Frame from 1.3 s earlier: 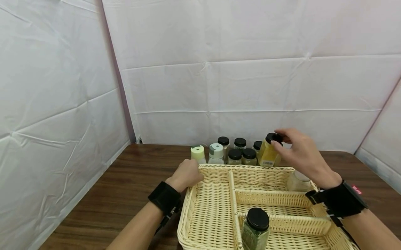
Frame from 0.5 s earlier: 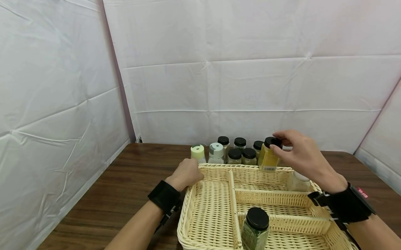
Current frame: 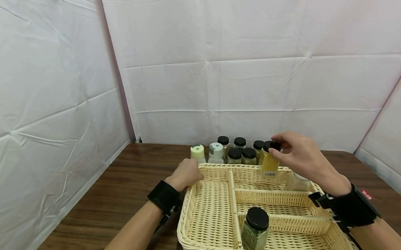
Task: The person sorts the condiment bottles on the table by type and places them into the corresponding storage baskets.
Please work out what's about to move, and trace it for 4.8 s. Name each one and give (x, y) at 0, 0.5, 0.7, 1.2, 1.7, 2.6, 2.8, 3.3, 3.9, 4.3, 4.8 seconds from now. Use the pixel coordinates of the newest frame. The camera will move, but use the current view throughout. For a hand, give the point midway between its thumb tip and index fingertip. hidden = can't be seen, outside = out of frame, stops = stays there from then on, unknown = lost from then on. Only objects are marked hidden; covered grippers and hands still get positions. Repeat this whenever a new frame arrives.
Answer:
yellow spice jar with black lid: (271, 159) (273, 165) (274, 168) (277, 172) (280, 175) (281, 177) stops
right hand: (270, 144) (271, 149) (270, 152) (272, 159) (274, 163) (276, 169) (275, 169) (276, 170) (275, 171) (272, 167) (273, 150)

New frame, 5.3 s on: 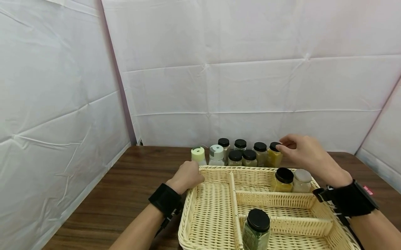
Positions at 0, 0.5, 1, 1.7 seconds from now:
right hand: (276, 145) (279, 142) (282, 136) (291, 131)

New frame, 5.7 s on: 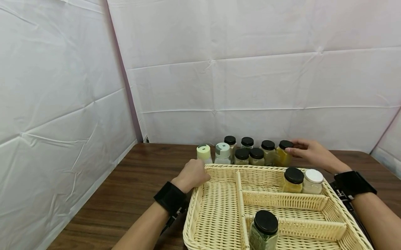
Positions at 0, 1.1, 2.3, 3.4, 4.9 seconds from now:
yellow spice jar with black lid: (283, 153) (286, 153) (288, 146) (288, 147) (276, 164)
right hand: (289, 146) (293, 144) (295, 135) (295, 135) (281, 150)

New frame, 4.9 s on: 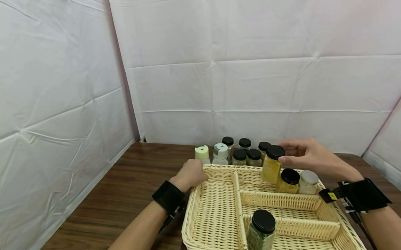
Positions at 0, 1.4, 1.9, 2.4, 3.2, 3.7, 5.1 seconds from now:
yellow spice jar with black lid: (273, 165) (272, 174) (272, 176) (271, 178) stops
right hand: (278, 151) (276, 161) (274, 165) (274, 168) (274, 170) (276, 172) (276, 173)

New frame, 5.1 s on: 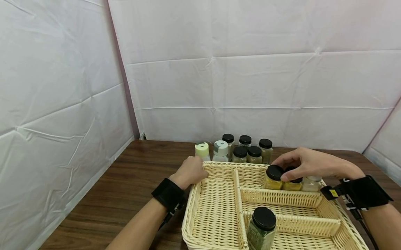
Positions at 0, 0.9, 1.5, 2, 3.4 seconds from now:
right hand: (276, 171) (276, 170) (275, 169) (272, 164) (268, 138)

